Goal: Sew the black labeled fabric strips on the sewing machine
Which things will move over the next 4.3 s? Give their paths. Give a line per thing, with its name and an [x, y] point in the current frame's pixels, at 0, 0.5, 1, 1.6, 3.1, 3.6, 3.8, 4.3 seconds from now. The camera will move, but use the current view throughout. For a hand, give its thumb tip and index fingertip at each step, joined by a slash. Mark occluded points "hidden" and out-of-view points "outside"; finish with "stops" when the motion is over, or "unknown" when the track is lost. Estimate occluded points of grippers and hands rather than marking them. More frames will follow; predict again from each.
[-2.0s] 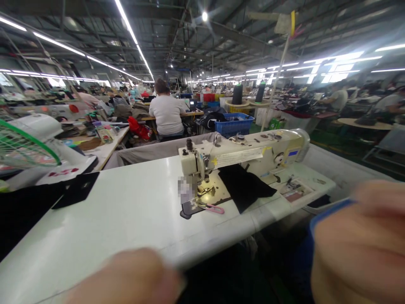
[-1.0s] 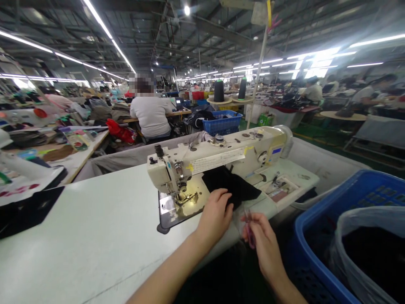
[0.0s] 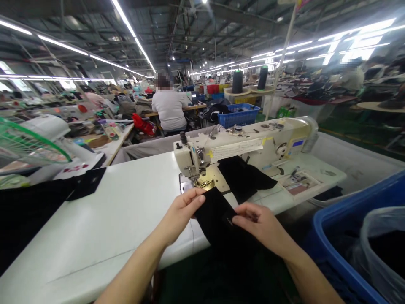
pink thread snips: [251, 217] [326, 213] [248, 220] [240, 224] [223, 253] [222, 255] [222, 254] [218, 248]
black labeled fabric strip: [220, 221] [291, 220] [218, 238] [196, 223] [194, 219] stops
left hand: [208, 198]/[209, 198] [236, 281]/[245, 257] [214, 213]/[218, 210] [185, 196]/[186, 198] [191, 193]/[195, 189] stops
right hand: [234, 217]/[234, 215] [298, 212]/[298, 211] [226, 230]/[229, 230] [220, 233]/[221, 233] [216, 235]/[203, 230] stops

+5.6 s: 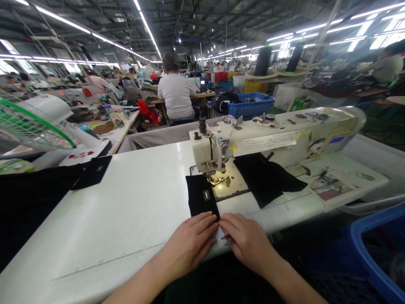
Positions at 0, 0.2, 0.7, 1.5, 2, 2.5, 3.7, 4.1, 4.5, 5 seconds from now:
pink thread snips: [227, 238] [224, 232] [219, 215] [217, 205] [225, 212] [224, 211] hidden hidden [269, 218] [233, 240]
black labeled fabric strip: [202, 200] [201, 195] [198, 183] [192, 173] [191, 168] [191, 167] [184, 170] [156, 177] stops
black labeled fabric strip: hidden hidden hidden hidden hidden [265, 179] [263, 177] [243, 197] [210, 230] [206, 235]
left hand: [214, 239]/[222, 227] [213, 231]/[221, 221] [210, 215]/[217, 208] [207, 196]/[212, 192] [204, 189]/[210, 185] [205, 188]/[210, 184] [196, 192]/[200, 184] [193, 212]/[186, 189] [212, 210]/[214, 207] [207, 197]/[203, 196]
right hand: [232, 235]/[219, 226] [230, 229]/[219, 222] [222, 212]/[215, 206] [220, 202]/[213, 195] [230, 211]/[219, 200] [229, 210]/[219, 201] [264, 186]/[263, 183] unknown

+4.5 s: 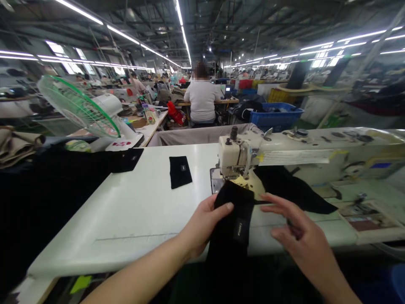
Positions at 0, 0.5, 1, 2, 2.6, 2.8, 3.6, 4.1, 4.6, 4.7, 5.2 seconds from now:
pink thread snips: [294, 229] [248, 245] [252, 252] [247, 259] [245, 258] [244, 255] [245, 256] [240, 233] [236, 218] [235, 215] [240, 217]
black labeled fabric strip: [231, 228] [223, 233] [224, 228] [223, 219] [223, 218] [222, 216] [223, 205] [221, 194] [219, 184] [219, 183] [216, 174]
left hand: [236, 210]/[236, 207] [229, 197]/[223, 196] [223, 189]/[224, 189] [225, 188]/[227, 188] [224, 188]/[227, 187] [224, 187]/[227, 187] [228, 244]/[239, 238] [228, 228]/[236, 223] [226, 213]/[233, 210] [226, 211]/[233, 207] [225, 200]/[230, 196]
right hand: [264, 226]/[263, 202] [234, 240]/[232, 243] [240, 244]/[237, 235] [251, 247]/[238, 239] [251, 249]/[237, 239] [250, 247]/[237, 237] [253, 251]/[236, 234] [244, 231]/[233, 220] [239, 215]/[230, 207] [239, 213]/[230, 204] [245, 216]/[235, 203]

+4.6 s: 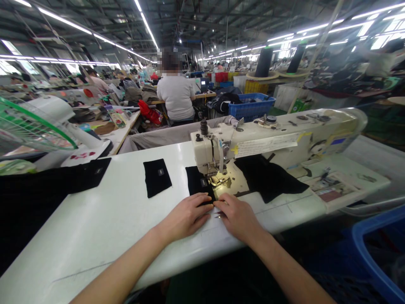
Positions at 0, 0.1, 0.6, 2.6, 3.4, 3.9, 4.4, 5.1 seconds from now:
pink thread snips: [221, 215] [220, 212] [225, 214] [294, 187] [246, 232] [239, 240] [236, 253] [234, 255]
black labeled fabric strip: [199, 185] [199, 184] [194, 175] [152, 166] [148, 171] stops
black labeled fabric strip: hidden hidden [270, 178] [264, 174] [213, 227] [208, 224] [208, 223] [208, 219]
left hand: [209, 215]/[216, 209] [209, 212]/[216, 206] [207, 200]/[212, 195] [154, 175]/[155, 168] [203, 199]/[206, 193] [207, 186]/[207, 188] [206, 189]/[210, 189] [207, 187]/[210, 186]
right hand: [224, 212]/[214, 205] [223, 210]/[214, 203] [230, 211]/[218, 201] [288, 180]/[286, 172] [226, 229]/[224, 231] [225, 235]/[222, 226] [234, 240]/[220, 235] [234, 240]/[222, 236]

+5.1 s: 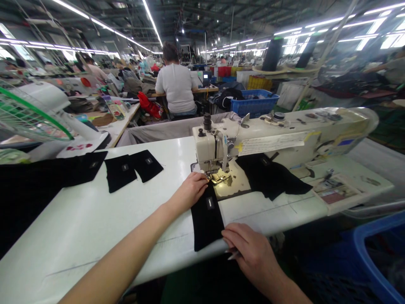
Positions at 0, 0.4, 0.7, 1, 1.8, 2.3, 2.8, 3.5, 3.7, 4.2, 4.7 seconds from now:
pink thread snips: [234, 255] [230, 251] [231, 251] [233, 257] [227, 237] [222, 221] [233, 200] [274, 171] [274, 172] [268, 178] [271, 177]
black labeled fabric strip: [207, 217] [207, 216] [206, 215] [207, 215] [203, 195] [200, 185] [197, 178] [193, 170] [192, 167] [190, 164] [189, 163]
left hand: [207, 185]/[211, 183] [207, 184]/[210, 183] [206, 184]/[210, 183] [212, 206]/[216, 203] [214, 235]/[222, 226] [213, 220]/[219, 212] [210, 206]/[216, 200] [207, 192]/[212, 189] [206, 189]/[212, 186] [206, 185]/[211, 183] [205, 184]/[210, 181]
right hand: [234, 240]/[222, 236] [233, 238]/[221, 236] [235, 239]/[221, 235] [236, 244]/[221, 233] [233, 233]/[217, 221] [228, 216]/[215, 207] [236, 198]/[226, 189] [270, 172]/[273, 172] [268, 170]/[271, 171] [260, 177]/[260, 177] [264, 178]/[261, 177]

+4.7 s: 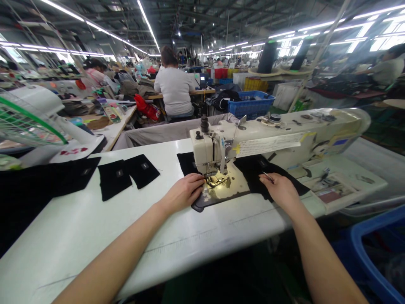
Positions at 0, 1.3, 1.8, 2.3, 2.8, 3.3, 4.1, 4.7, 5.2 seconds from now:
pink thread snips: [270, 178] [250, 225] [242, 268] [237, 279] [266, 267] [257, 255] [240, 243] [243, 259] [240, 265]
black labeled fabric strip: [187, 166] [181, 167] [181, 167] [181, 167] [179, 167] [139, 167] [143, 171] stops
black labeled fabric strip: [259, 175] [210, 222] [206, 227] [205, 229] [213, 247] [210, 246] [210, 247] [207, 237] [207, 227]
left hand: [203, 187]/[209, 184] [200, 189]/[201, 188] [206, 188]/[206, 189] [202, 189]/[205, 184] [197, 183]/[204, 183] [157, 177]/[160, 171] [210, 209]/[207, 203] [204, 190]/[205, 192] [206, 191]/[208, 191]
right hand: [262, 179]/[259, 178] [238, 218]/[233, 219] [233, 259]/[223, 248] [244, 261]/[224, 252] [251, 252]/[246, 247] [244, 247]/[240, 244] [222, 242]/[221, 245] [227, 251]/[224, 243] [238, 248]/[223, 242]

